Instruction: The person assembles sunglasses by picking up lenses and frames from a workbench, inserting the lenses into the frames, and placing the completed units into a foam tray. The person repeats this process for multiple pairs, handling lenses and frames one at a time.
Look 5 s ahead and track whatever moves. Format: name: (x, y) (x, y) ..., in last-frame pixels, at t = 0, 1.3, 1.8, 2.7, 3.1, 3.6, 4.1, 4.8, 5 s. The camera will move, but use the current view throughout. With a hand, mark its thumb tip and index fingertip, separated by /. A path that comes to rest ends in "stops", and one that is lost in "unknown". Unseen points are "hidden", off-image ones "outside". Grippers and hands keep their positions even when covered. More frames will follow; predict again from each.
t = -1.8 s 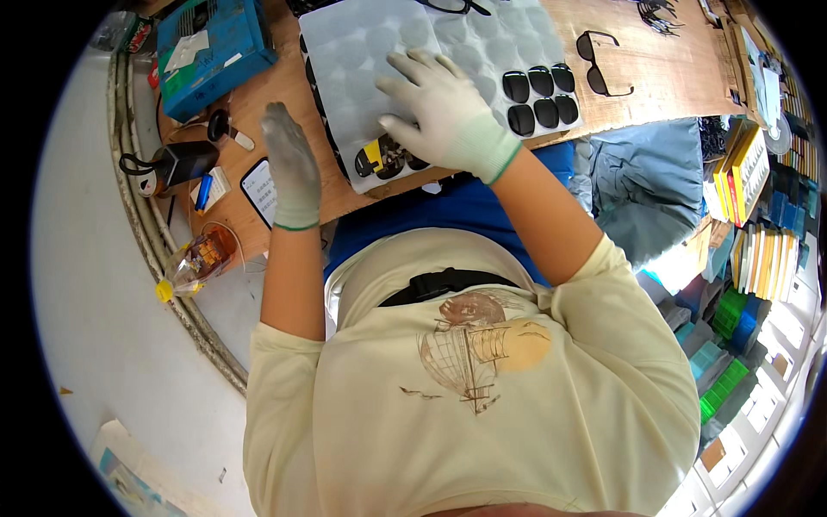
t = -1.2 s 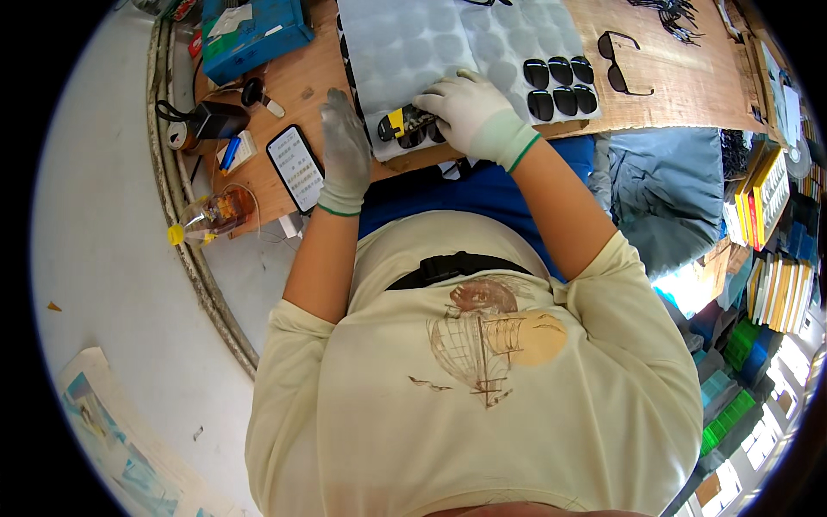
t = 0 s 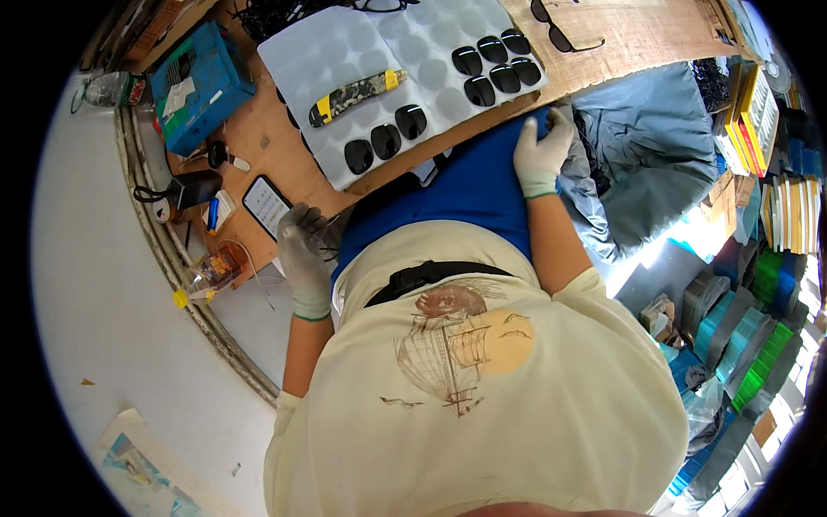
dark sunglass lens: (467, 61) (460, 62) (449, 62) (412, 80) (416, 62) hidden hidden hidden hidden
dark sunglass lens: (492, 49) (492, 49) (492, 49) (492, 57) (483, 55) (502, 24) outside hidden hidden
left hand: (286, 226)/(306, 206) (470, 73)/(439, 53) (436, 47)/(438, 51) (403, 76)/(407, 76) (407, 56)/(411, 44) outside outside outside outside
right hand: (532, 119)/(550, 110) (509, 45)/(520, 46) (514, 48)/(523, 48) (473, 58)/(477, 45) (497, 59)/(498, 42) (511, 18)/(514, 8) outside outside outside

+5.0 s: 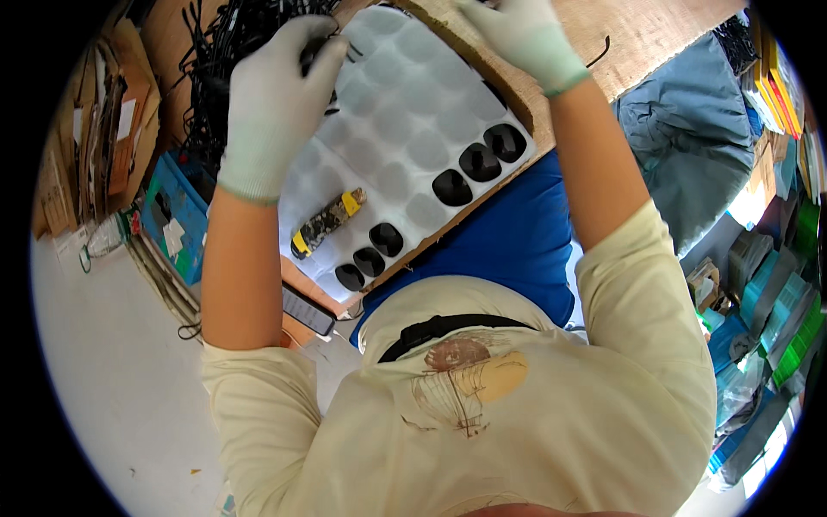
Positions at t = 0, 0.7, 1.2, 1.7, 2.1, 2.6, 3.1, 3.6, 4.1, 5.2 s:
dark sunglass lens: hidden (267, 301) (275, 233) (262, 261) stops
cardboard tray of lenses layered with white sheets: (388, 155) (388, 155) (388, 155) (388, 155) (388, 155) (388, 155) (365, 157) (362, 165) (364, 198) (354, 247)
white paper sheet: (426, 119) (426, 119) (426, 119) (426, 119) (426, 119) (426, 119) (402, 132) (389, 154) (377, 210) (346, 324)
left hand: (337, 45)/(326, 26) (252, 304)/(246, 289) (267, 238)/(250, 225) (353, 312)/(337, 302) (363, 340)/(353, 329) (334, 289)/(311, 268) (325, 272)/(319, 254) (327, 264)/(324, 246) (340, 293)/(326, 275) (350, 306)/(325, 290)
right hand: (471, 3)/outside (581, 119)/(572, 107) (545, 214)/(544, 200) (419, 235)/(409, 206) (422, 196)/(422, 161) (557, 97)/(546, 78) (525, 47)/(490, 52) (517, 60)/(485, 61) (518, 86)/(491, 80) (516, 75)/(522, 44)

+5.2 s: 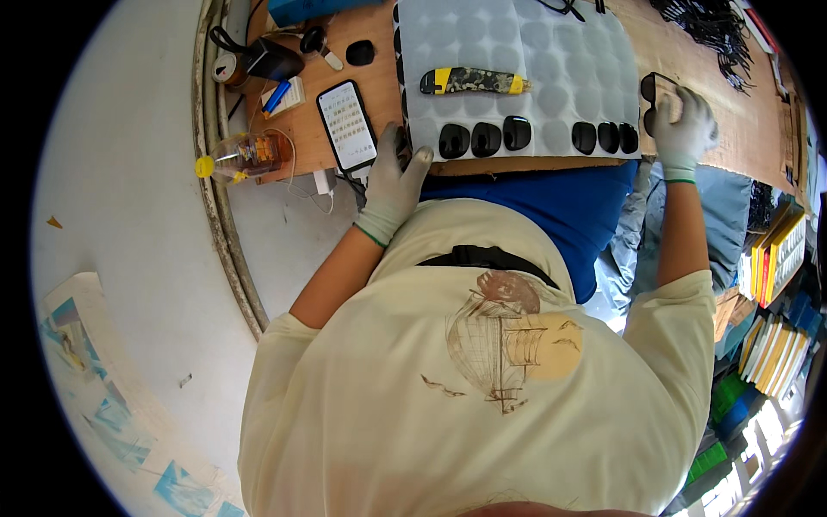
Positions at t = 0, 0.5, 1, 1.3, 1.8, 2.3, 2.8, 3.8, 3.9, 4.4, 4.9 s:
yellow and camouflage utility knife: (474, 81) (474, 81) (474, 81) (474, 81) (474, 81) (474, 81) (474, 81) (453, 90) (445, 100) (456, 96) (456, 96)
left hand: (420, 150)/(393, 126) (301, 241)/(315, 218) (389, 427)/(420, 451) (405, 390)/(426, 405) (429, 300)/(441, 299) (444, 248)/(461, 249) (424, 225)/(440, 219) (449, 193)/(454, 185) (445, 199)/(450, 192) (433, 184)/(436, 178) (403, 142)/(403, 139)
right hand: (666, 97)/(677, 87) (536, 102)/(543, 87) (552, 101)/(561, 87) (663, 123)/(664, 99) (475, 426)/(464, 446) (481, 432)/(457, 437) (463, 278)/(450, 252) (500, 100)/(482, 79) (491, 107)/(474, 87) (521, 140)/(529, 114) (521, 145)/(536, 127)

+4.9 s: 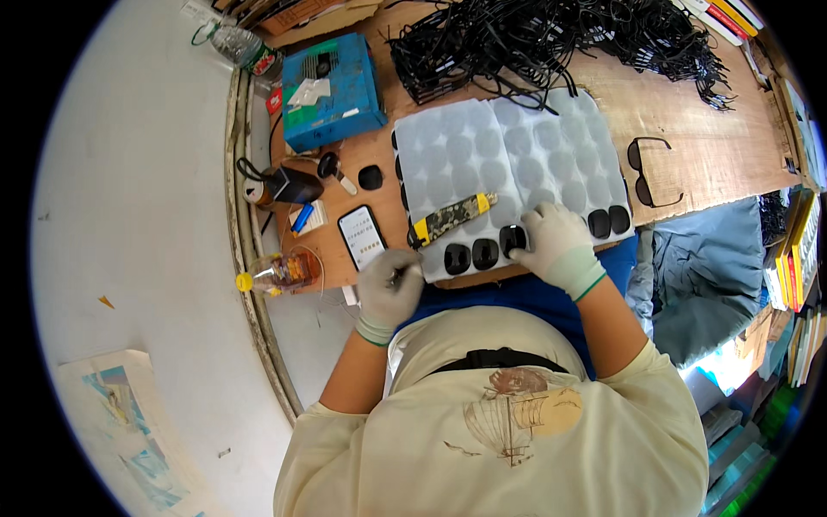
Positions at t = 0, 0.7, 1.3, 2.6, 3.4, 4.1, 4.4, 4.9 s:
black sunglasses: hidden hidden hidden (535, 45) (496, 52) (543, 40) (636, 22) hidden
left hand: (413, 265)/(413, 262) (372, 58)/(356, 40) (412, 57)/(384, 50) (427, 67)/(426, 59) (424, 69)/(420, 62) stops
right hand: (520, 250)/(531, 230) (514, 261)/(530, 243) (519, 106)/(520, 59) outside (512, 82)/(512, 59) (565, 45)/(576, 48) (641, 17)/(656, 16) outside

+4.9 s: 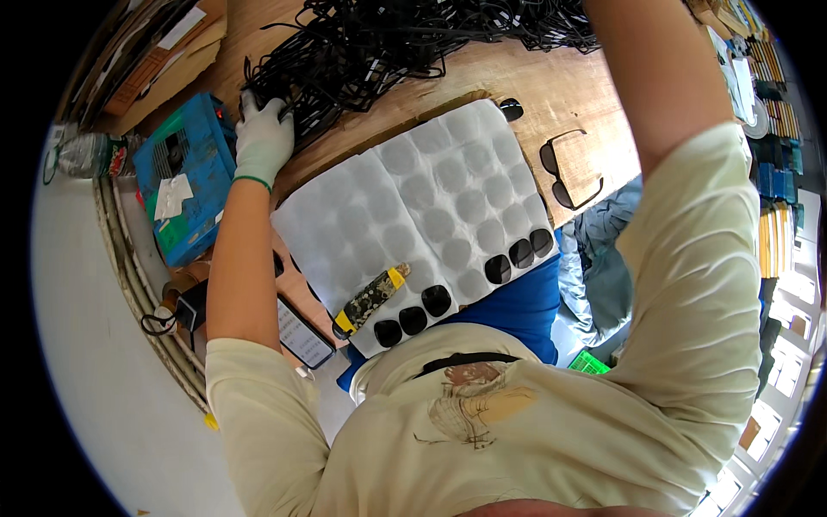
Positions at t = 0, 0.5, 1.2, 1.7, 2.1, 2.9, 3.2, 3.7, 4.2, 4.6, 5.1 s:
dark sunglass lens: (510, 110) (510, 110) (515, 110) (531, 103) (510, 118) hidden hidden hidden hidden hidden hidden
white paper sheet: (470, 199) (470, 199) (470, 199) (480, 199) (485, 212) (474, 201) stops
black glasses frame: hidden hidden hidden hidden hidden hidden hidden hidden (310, 130) (300, 232) (394, 418)
left hand: (286, 113)/(282, 100) (287, 114)/(281, 102) (394, 86)/(380, 62) (455, 139)/(450, 122) (461, 170)/(470, 157) (402, 150)/(397, 119) (279, 117)/(246, 113) (283, 98)/(242, 102) (309, 148)/(301, 137) (319, 267)/(295, 254) (402, 438)/(393, 420)
right hand: outside outside (517, 113)/(514, 90) (523, 111)/(521, 96) (504, 105)/(490, 91) (491, 112)/(490, 97) (495, 117)/(495, 110) (541, 116)/(538, 101) (560, 162)/(553, 149) (478, 223)/(479, 212) (439, 302)/(441, 296)

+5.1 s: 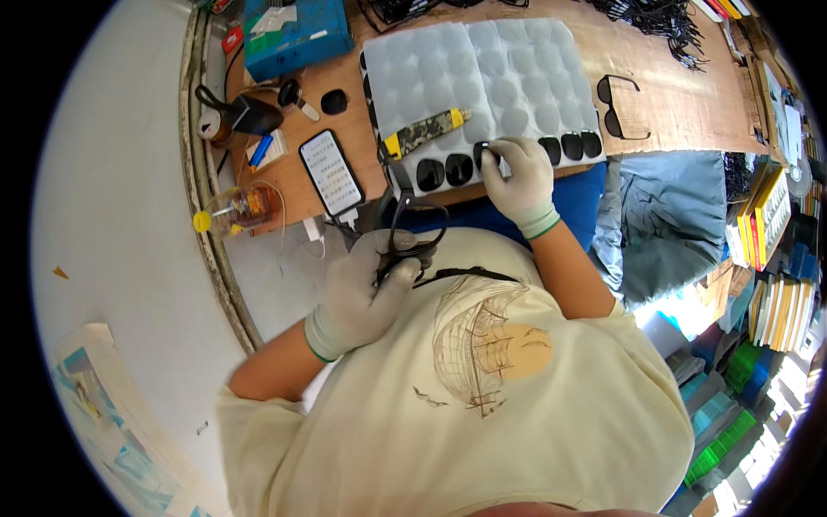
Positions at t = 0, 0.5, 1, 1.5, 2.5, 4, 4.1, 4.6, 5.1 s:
dark sunglass lens: (483, 155) (483, 155) (491, 148) (493, 150) (480, 154) (449, 205) (454, 207) (460, 216) (472, 200)
black glasses frame: (411, 235) (479, 207) (464, 175) (439, 177) (359, 131) (443, 190) (450, 194) (449, 201) (461, 184)
left hand: (411, 265)/(408, 242) (467, 246)/(472, 231) (458, 220)/(464, 208) (434, 213)/(440, 200) (370, 169)/(372, 159) (439, 220)/(441, 218) (442, 222)/(446, 220) (438, 237)/(443, 223) (449, 207)/(451, 212)
right hand: (489, 151)/(493, 145) (485, 173)/(491, 141) (491, 162)/(501, 129) (491, 157)/(501, 148) (501, 160)/(504, 131) (472, 203)/(473, 216) (476, 208)/(477, 220) (478, 213)/(469, 224) (485, 193)/(475, 208)

